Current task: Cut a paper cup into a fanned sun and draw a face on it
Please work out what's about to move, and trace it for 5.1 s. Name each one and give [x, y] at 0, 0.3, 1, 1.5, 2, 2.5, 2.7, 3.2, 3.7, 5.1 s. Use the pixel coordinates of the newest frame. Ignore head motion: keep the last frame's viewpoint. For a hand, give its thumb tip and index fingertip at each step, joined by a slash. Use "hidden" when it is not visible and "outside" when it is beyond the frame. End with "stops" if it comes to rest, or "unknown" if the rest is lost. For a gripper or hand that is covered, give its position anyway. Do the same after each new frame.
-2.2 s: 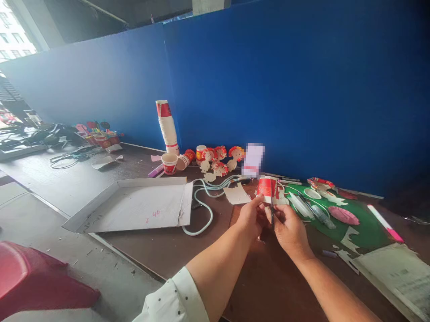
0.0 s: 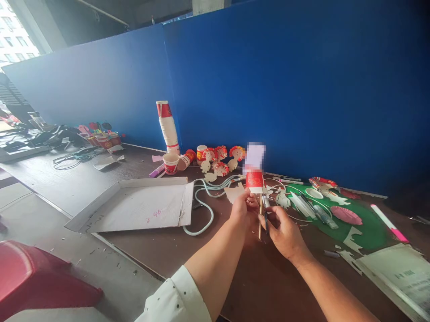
red and white paper cup: [255, 182] [252, 180] [254, 181] [257, 183] [258, 183] [258, 183] [263, 184] [265, 187] [267, 187] [269, 187]
black-handled scissors: [265, 214] [264, 213] [263, 215] [264, 215] [264, 215] [263, 214] [267, 212] [268, 213] [270, 211] [276, 209]
left hand: [250, 189]/[249, 191] [248, 188]/[247, 190] [249, 190]/[248, 192] [252, 191]/[252, 194] [253, 190]/[252, 194] [253, 189]/[251, 194] [257, 192]/[257, 199] [258, 194]/[260, 202] [261, 194]/[262, 203] [266, 193]/[267, 205]
right hand: [262, 219]/[264, 212] [264, 221]/[264, 214] [262, 221]/[261, 213] [263, 219]/[263, 212] [260, 217]/[263, 214] [260, 218]/[262, 214] [262, 216]/[265, 212] [264, 213]/[267, 211] [265, 212]/[269, 209] [268, 209]/[272, 208]

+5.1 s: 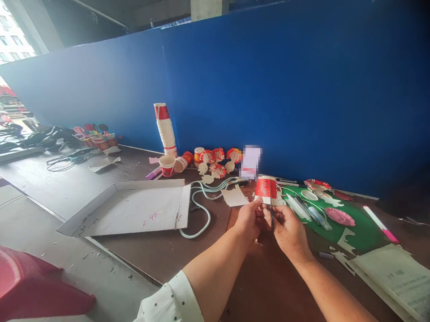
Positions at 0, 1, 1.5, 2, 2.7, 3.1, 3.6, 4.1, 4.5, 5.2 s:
red and white paper cup: [265, 190] [251, 181] [248, 177] [249, 178] [249, 181] [253, 182] [254, 183] [255, 183] [254, 183] [259, 186]
black-handled scissors: [271, 211] [266, 212] [269, 213] [266, 216] [262, 218] [263, 218] [263, 218] [263, 218] [262, 218] [265, 215]
left hand: [262, 195]/[263, 207] [251, 189]/[251, 196] [251, 189]/[251, 196] unknown
right hand: [264, 211]/[268, 210] [259, 217]/[263, 215] [262, 215]/[267, 212] [259, 219]/[261, 216] [256, 220]/[259, 217] [257, 218]/[260, 216] [258, 217]/[260, 214] [257, 219]/[260, 216] [258, 218]/[260, 215] [260, 216]/[262, 213]

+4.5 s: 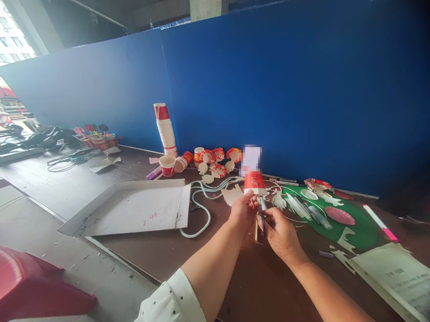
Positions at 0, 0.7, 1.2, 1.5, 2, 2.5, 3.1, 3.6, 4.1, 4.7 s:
red and white paper cup: [254, 182] [259, 185] [261, 187] [261, 187] [266, 188] [266, 190] [267, 190] [268, 188] [261, 185] [252, 182]
black-handled scissors: [262, 217] [265, 214] [266, 213] [267, 213] [271, 213] [272, 213] [273, 214] [274, 209] [271, 211] [264, 215]
left hand: [252, 191]/[253, 195] [255, 193]/[258, 198] [258, 193]/[258, 202] [259, 194]/[259, 203] [264, 196]/[262, 204] [264, 198]/[261, 205] [265, 198]/[263, 206] [259, 195]/[260, 201] unknown
right hand: [258, 218]/[260, 215] [260, 216]/[262, 212] [261, 214]/[264, 211] [263, 213]/[265, 211] [265, 211]/[267, 209] [265, 212]/[268, 210] [267, 211]/[270, 210] [267, 209]/[270, 208] [265, 212]/[268, 207] [259, 218]/[260, 214]

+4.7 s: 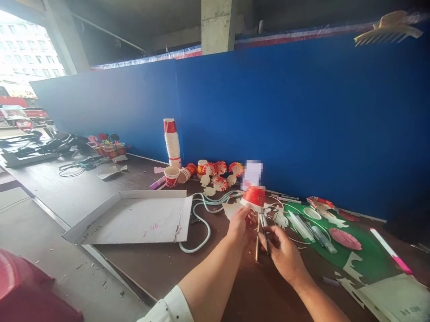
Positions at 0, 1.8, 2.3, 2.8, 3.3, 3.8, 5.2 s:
black-handled scissors: [265, 233] [267, 240] [271, 228] [272, 227] [272, 227] [266, 235] [260, 235]
left hand: [251, 203]/[248, 208] [252, 202]/[250, 200] [254, 204]/[253, 202] [255, 205]/[254, 202] [256, 206]/[254, 203] [248, 201]/[247, 199] [246, 200]/[248, 201]
right hand: [260, 236]/[261, 232] [258, 237]/[261, 232] [268, 227]/[264, 229] [268, 228]/[265, 228] [269, 228]/[265, 227] [259, 236]/[261, 230] [255, 238]/[256, 229]

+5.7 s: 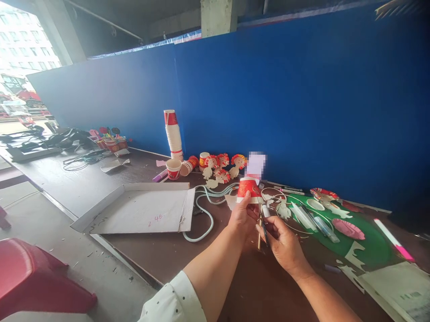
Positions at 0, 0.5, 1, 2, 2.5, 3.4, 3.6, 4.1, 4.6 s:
red and white paper cup: [249, 191] [249, 191] [249, 191] [252, 194] [253, 195] [258, 197] stops
left hand: [249, 192]/[250, 193] [249, 192]/[250, 193] [249, 192]/[251, 193] [254, 194]/[259, 202] [254, 195]/[258, 202] [260, 198]/[265, 203] [261, 199]/[266, 205] stops

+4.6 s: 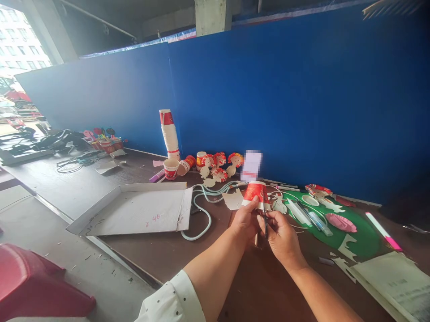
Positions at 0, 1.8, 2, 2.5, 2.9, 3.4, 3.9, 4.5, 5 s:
red and white paper cup: [255, 195] [255, 195] [255, 195] [254, 193] [251, 192] [247, 191] [266, 204] [271, 207] [250, 192]
black-handled scissors: [265, 218] [266, 216] [267, 216] [270, 214] [272, 213] [281, 210] [285, 205] [296, 205] [292, 208]
left hand: [258, 197]/[264, 202] [259, 197]/[264, 202] [259, 197]/[264, 204] [258, 196]/[256, 199] [257, 195]/[254, 193] [252, 192]/[249, 190] [265, 201]/[264, 202] [266, 212]/[264, 201] [252, 197]/[250, 202]
right hand: [259, 218]/[262, 218] [259, 218]/[263, 217] [259, 218]/[263, 217] [264, 216]/[266, 217] [269, 211]/[270, 219] [272, 213]/[275, 205] [278, 210]/[281, 200] [285, 208]/[290, 203] [280, 208]/[289, 202]

